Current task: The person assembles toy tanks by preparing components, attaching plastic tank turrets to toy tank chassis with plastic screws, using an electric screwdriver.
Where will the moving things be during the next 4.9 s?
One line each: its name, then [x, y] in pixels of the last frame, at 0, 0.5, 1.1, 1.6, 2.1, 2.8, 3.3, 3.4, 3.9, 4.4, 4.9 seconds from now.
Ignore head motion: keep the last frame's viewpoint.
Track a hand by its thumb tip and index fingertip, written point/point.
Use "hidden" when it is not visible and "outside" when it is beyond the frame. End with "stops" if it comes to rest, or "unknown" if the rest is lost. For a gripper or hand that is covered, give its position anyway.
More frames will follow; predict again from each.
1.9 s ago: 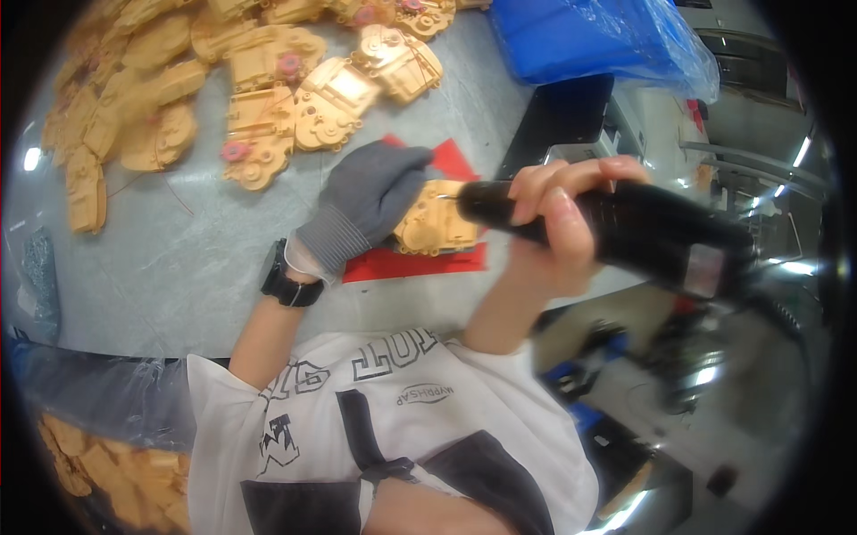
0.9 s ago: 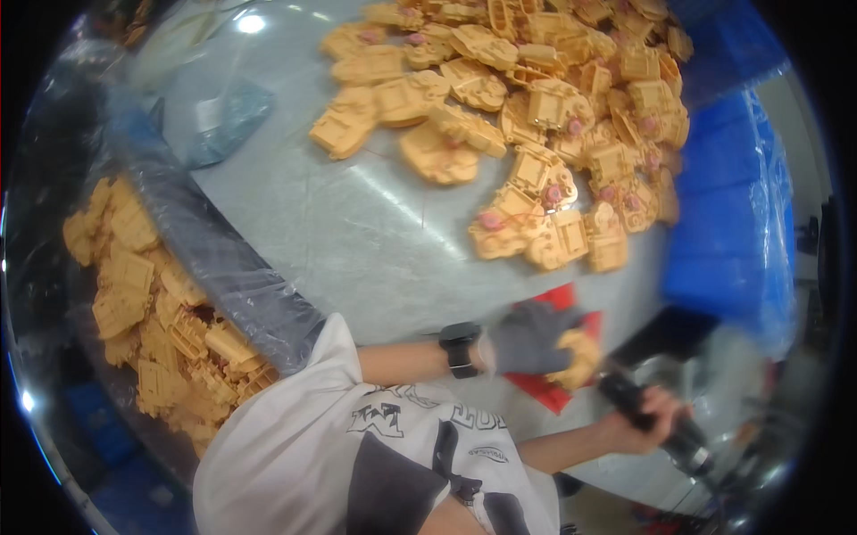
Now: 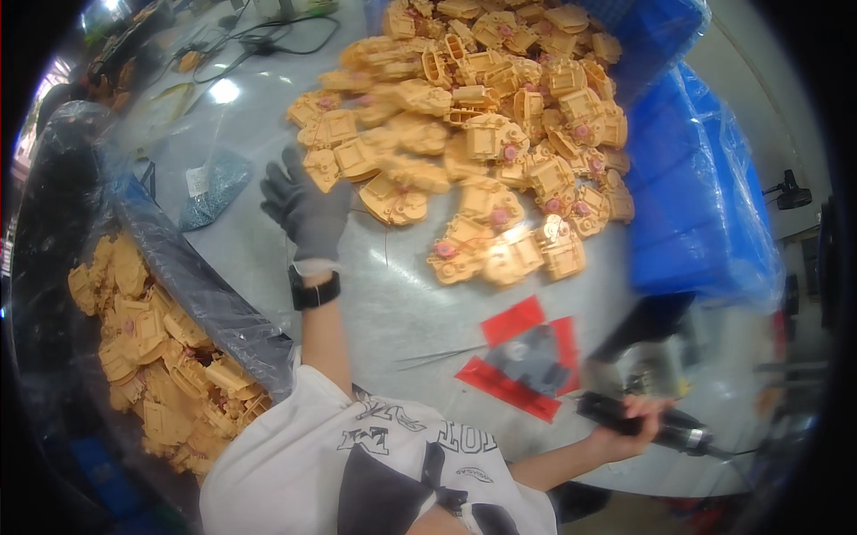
black electric screwdriver: [649, 421] [638, 424] [641, 445] [636, 448] [683, 445] [643, 443] [633, 422] [630, 421] [689, 452] [637, 451] [610, 413]
tan plastic toy tank part: [319, 171] [441, 219] [563, 328] [541, 361] [538, 362] [544, 367] [545, 365] [544, 366] [546, 372] [544, 366] [545, 364]
left hand: [336, 184]/[288, 151] [445, 225]/[427, 191] [558, 357]/[574, 316] [528, 367]/[571, 336] [515, 394]/[557, 341] [552, 357]/[567, 331] [551, 356]/[566, 331] [552, 356]/[567, 332] [548, 358]/[568, 350] [550, 345]/[562, 330] [550, 347]/[562, 333]
right hand: [654, 411]/[671, 393] [644, 419]/[661, 400] [646, 437]/[663, 423] [644, 440]/[659, 427] [694, 428]/[715, 423] [619, 432]/[662, 421] [592, 391]/[631, 390] [588, 392]/[627, 392] [695, 429]/[716, 429] [613, 441]/[673, 421] [560, 400]/[614, 383]

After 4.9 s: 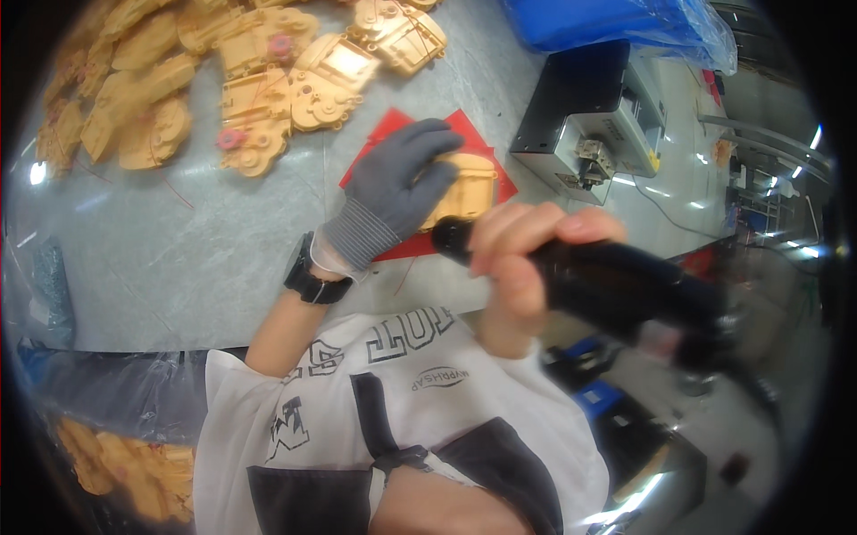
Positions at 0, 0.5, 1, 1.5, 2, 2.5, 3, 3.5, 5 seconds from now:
black electric screwdriver: [589, 281] [563, 297] [686, 210] [663, 245] [624, 166] [613, 143] [650, 264] [635, 264] [692, 247]
tan plastic toy tank part: [254, 123] [254, 123] [254, 123] [254, 123] [254, 123] [254, 123] [254, 123] [254, 123] [455, 195]
left hand: [445, 170]/[452, 142] [437, 169]/[444, 140] [433, 166]/[442, 141] [422, 162]/[438, 135] [398, 149]/[424, 123] [424, 150]/[438, 121] [430, 176]/[411, 157] [178, 309]/[170, 218] [445, 180]/[458, 142]
right hand: [493, 278]/[577, 223] [453, 264]/[507, 226] [670, 176]/[698, 179] [607, 229]/[664, 165] [529, 132]/[588, 99] [483, 136]/[547, 102] [664, 258]/[682, 234] [647, 259]/[673, 228] [688, 205]/[709, 209]

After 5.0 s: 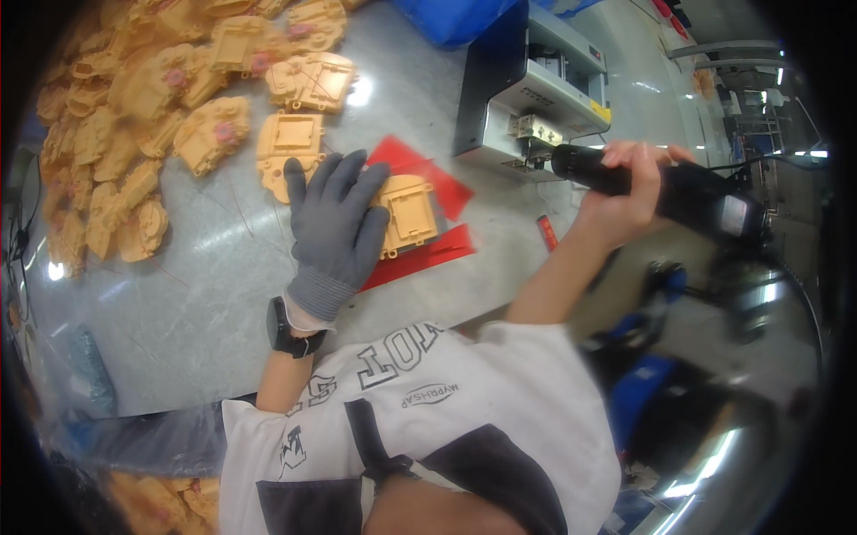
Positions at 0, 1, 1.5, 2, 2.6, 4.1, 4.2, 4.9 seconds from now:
black electric screwdriver: [663, 189] [542, 247] [530, 250] [633, 143] [485, 320] [412, 441] [415, 435] [364, 331]
tan plastic toy tank part: [395, 217] [391, 218] [391, 216] [391, 217] [373, 221] [362, 227] [356, 229] [343, 242]
left hand: [379, 207]/[379, 168] [382, 213]/[372, 167] [377, 209]/[373, 174] [367, 204]/[363, 170] [350, 191]/[349, 168] [328, 182]/[337, 157] [326, 182]/[335, 158] [305, 178]/[315, 157]
right hand: [639, 142]/[671, 138] [461, 240]/[513, 186] [436, 251]/[483, 195] [594, 110]/[634, 98] [436, 334]/[502, 274] [447, 445]/[480, 434] [438, 436]/[466, 422] [330, 357]/[322, 309]

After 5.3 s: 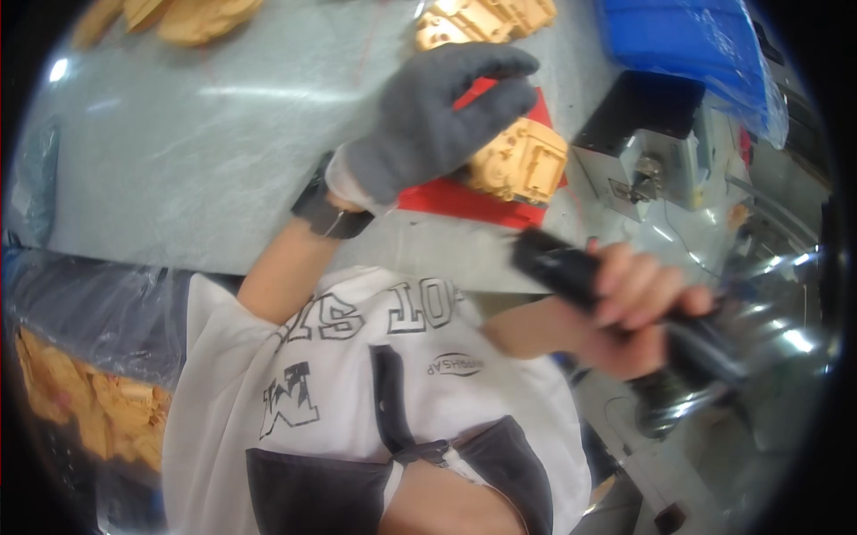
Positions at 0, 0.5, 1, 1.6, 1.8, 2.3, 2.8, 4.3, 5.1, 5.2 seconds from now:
black electric screwdriver: [629, 305] [675, 244] [672, 237] [673, 239] [673, 237] [680, 237] [681, 241] [715, 165] [705, 282] [695, 335]
tan plastic toy tank part: [517, 160] [534, 164] [531, 163] [530, 164] [530, 165] [531, 166] [530, 166] [536, 165] [535, 162] [543, 169]
left hand: [521, 97]/[531, 72] [531, 171]/[552, 102] [528, 160]/[547, 101] [525, 160]/[543, 115] [527, 147]/[541, 118] [525, 140]/[531, 125] [526, 140]/[534, 126] [532, 171]/[547, 110] [512, 119]/[514, 106] [516, 120]/[517, 105]
right hand: [652, 343]/[714, 306] [689, 232]/[739, 224] [680, 237]/[739, 224] [684, 233]/[740, 220] [682, 226]/[738, 213] [692, 236]/[742, 214] [697, 242]/[747, 220] [642, 119]/[703, 104] [707, 271]/[734, 263] [692, 324]/[735, 311]

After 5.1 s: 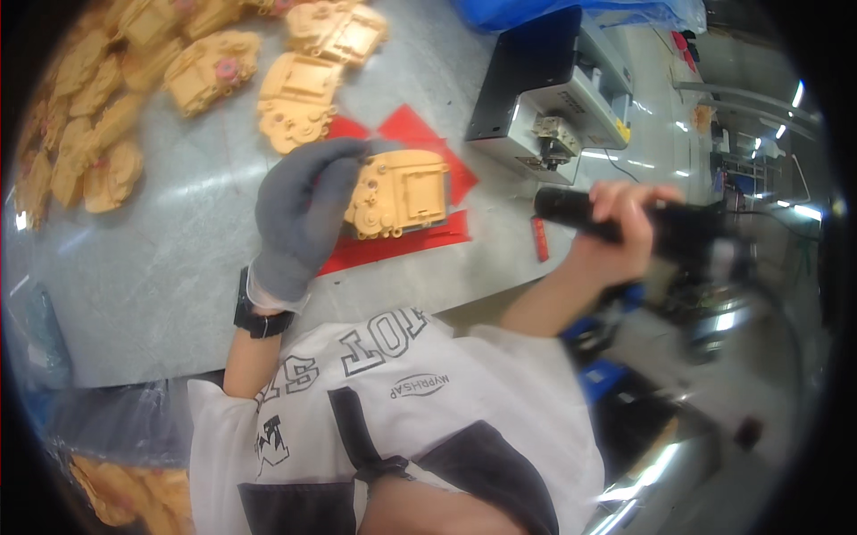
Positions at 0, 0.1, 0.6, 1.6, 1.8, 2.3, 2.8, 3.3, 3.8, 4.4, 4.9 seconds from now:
black electric screwdriver: [643, 227] [634, 302] [537, 315] [581, 267] [582, 269] [578, 271] [571, 275] [541, 292] [527, 294] [489, 278] [588, 253]
left hand: [356, 167]/[360, 149] [362, 165]/[364, 146] [378, 170]/[368, 152] [393, 250]/[388, 236] [390, 249]/[388, 233] [391, 251]/[391, 234] [397, 252]/[393, 232] [378, 254]/[392, 153] [383, 234]/[381, 141] [384, 235]/[380, 148] [397, 180]/[373, 135]
right hand: [639, 216]/[674, 191] [624, 293]/[682, 254] [487, 319]/[588, 258] [622, 284]/[661, 226] [622, 288]/[665, 231] [617, 289]/[661, 232] [599, 298]/[651, 235] [512, 300]/[594, 233] [489, 297]/[566, 241] [408, 281]/[473, 229] [598, 251]/[623, 210]

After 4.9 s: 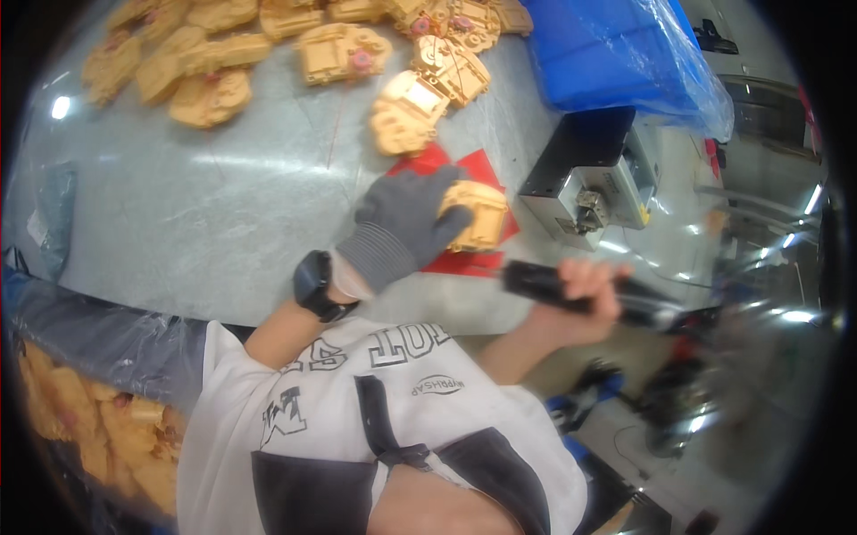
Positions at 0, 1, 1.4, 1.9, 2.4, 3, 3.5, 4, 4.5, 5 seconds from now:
black electric screwdriver: [596, 294] [611, 321] [613, 312] [598, 309] [593, 311] [596, 320] [665, 303] [617, 324] [605, 280] [593, 304]
tan plastic toy tank part: [469, 215] [449, 228] [438, 223] [35, 302] hidden hidden hidden hidden hidden hidden
tan plastic toy tank part: [408, 112] [408, 112] [408, 112] [408, 112] [409, 115] [464, 221] stops
left hand: [461, 209]/[450, 169] [435, 219]/[427, 181] [418, 188]/[410, 155] [67, 306]/[48, 273] [403, 154]/[401, 91] [417, 253]/[461, 215] [430, 260]/[461, 214] [428, 213]/[455, 187] stops
right hand: [604, 293]/[627, 265] [612, 317]/[625, 296] [615, 307]/[630, 287] [607, 304]/[619, 280] [599, 306]/[613, 282] [602, 312]/[616, 289] [666, 275]/[687, 272] [594, 319]/[654, 283] [562, 262]/[611, 243] [553, 285]/[603, 274]

